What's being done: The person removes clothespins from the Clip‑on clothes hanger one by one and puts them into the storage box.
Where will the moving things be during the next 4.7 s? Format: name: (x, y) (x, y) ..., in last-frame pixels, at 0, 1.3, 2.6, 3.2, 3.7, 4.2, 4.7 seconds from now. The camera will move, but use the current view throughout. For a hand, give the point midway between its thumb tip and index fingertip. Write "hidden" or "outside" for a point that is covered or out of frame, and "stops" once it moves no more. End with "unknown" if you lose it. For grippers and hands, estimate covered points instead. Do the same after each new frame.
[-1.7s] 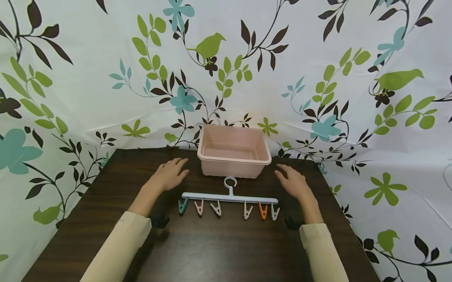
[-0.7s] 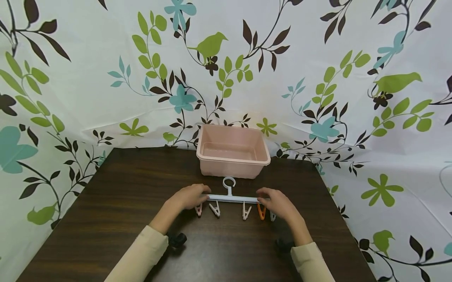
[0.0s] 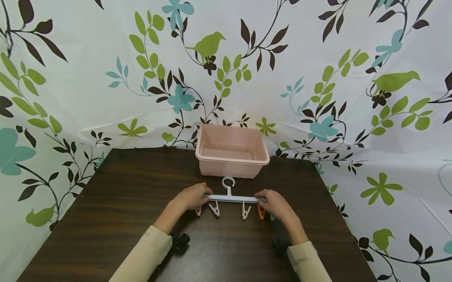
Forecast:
light blue clip-on clothes hanger: (230, 198) (229, 199) (231, 196) (232, 196) (233, 195) (234, 192) (234, 186)
cream clothespin: (245, 211) (245, 213) (248, 209) (250, 207) (250, 205) (252, 200) (251, 192)
left hand: (209, 200) (209, 202) (212, 201) (215, 200) (218, 199) (222, 198) (221, 191)
right hand: (255, 202) (251, 204) (255, 202) (258, 200) (259, 199) (260, 197) (260, 190)

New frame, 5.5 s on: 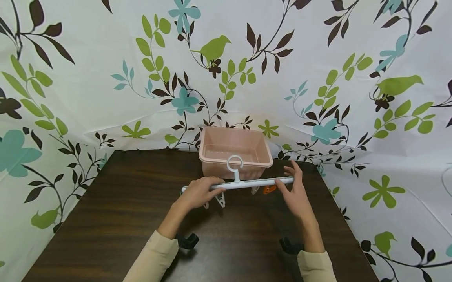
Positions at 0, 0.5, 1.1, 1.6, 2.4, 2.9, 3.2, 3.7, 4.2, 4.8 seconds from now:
light blue clip-on clothes hanger: (237, 184) (237, 180) (229, 175) (226, 173) (225, 171) (225, 172) (225, 172) (224, 173) (222, 174) (220, 177)
orange clothespin: (269, 190) (272, 185) (265, 177) (263, 176) (264, 173) (265, 174) (264, 174) (263, 175) (262, 176) (260, 181)
cream clothespin: (254, 190) (257, 186) (251, 179) (248, 178) (248, 175) (249, 176) (249, 177) (248, 177) (247, 178) (244, 182)
left hand: (224, 190) (224, 187) (215, 182) (211, 181) (210, 179) (211, 180) (211, 181) (210, 181) stops
right hand: (284, 170) (291, 172) (283, 177) (281, 177) (284, 174) (285, 174) (286, 174) (286, 174) (288, 175) (291, 179)

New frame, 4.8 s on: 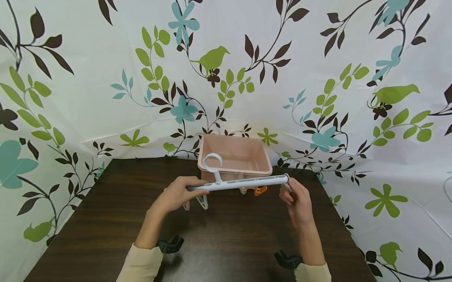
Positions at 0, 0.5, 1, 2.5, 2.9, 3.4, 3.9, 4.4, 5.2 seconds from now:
light blue clip-on clothes hanger: (219, 185) (217, 183) (215, 182) (211, 179) (210, 178) (209, 177) (209, 175) stops
light grey clothespin: (287, 185) (286, 184) (284, 183) (283, 177) (281, 170) (265, 158) (259, 157) (248, 153) (243, 152)
orange clothespin: (260, 190) (258, 188) (255, 186) (251, 182) (250, 181) (249, 180) (248, 177) stops
cream clothespin: (244, 190) hidden hidden (233, 185) (232, 184) (232, 182) (231, 180) stops
left hand: (206, 191) (204, 187) (200, 186) (196, 185) (196, 185) (195, 184) (194, 183) stops
right hand: (291, 188) (287, 187) (285, 186) (284, 176) (282, 167) (266, 161) (258, 157) (245, 153) (241, 153)

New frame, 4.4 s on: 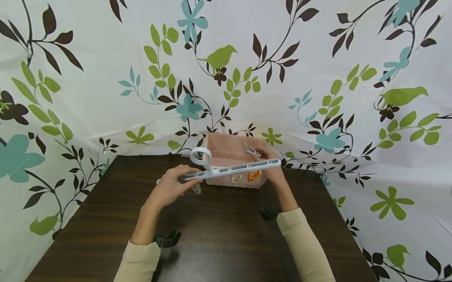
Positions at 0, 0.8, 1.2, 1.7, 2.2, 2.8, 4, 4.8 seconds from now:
right hand: (249, 152) (245, 152) (246, 153) (251, 152) (258, 158) (252, 165) (245, 174) (246, 173)

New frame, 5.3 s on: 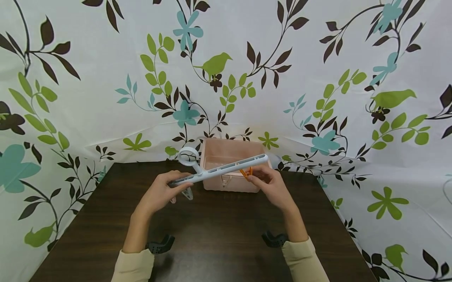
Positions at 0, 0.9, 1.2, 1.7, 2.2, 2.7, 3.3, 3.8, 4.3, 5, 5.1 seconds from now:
orange clothespin: (246, 173) (250, 175) (254, 175) (254, 172) (253, 168) (254, 167) (254, 169) (259, 168) (259, 164) (251, 156) (251, 156)
right hand: (246, 176) (249, 172) (252, 172) (254, 169) (254, 173) (257, 173) (259, 177) (259, 168) (257, 164) (253, 158) (252, 157)

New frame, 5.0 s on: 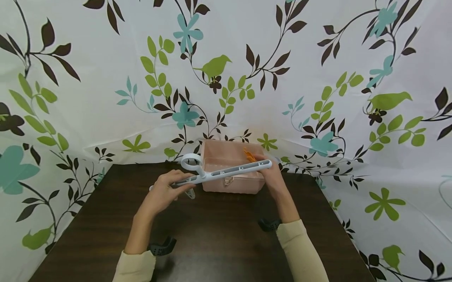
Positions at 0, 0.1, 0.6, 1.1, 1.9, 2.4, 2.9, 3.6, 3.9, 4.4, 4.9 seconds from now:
right hand: (252, 159) (251, 158) (245, 159) (242, 160) (241, 155) (239, 165) (229, 173) (221, 183) stops

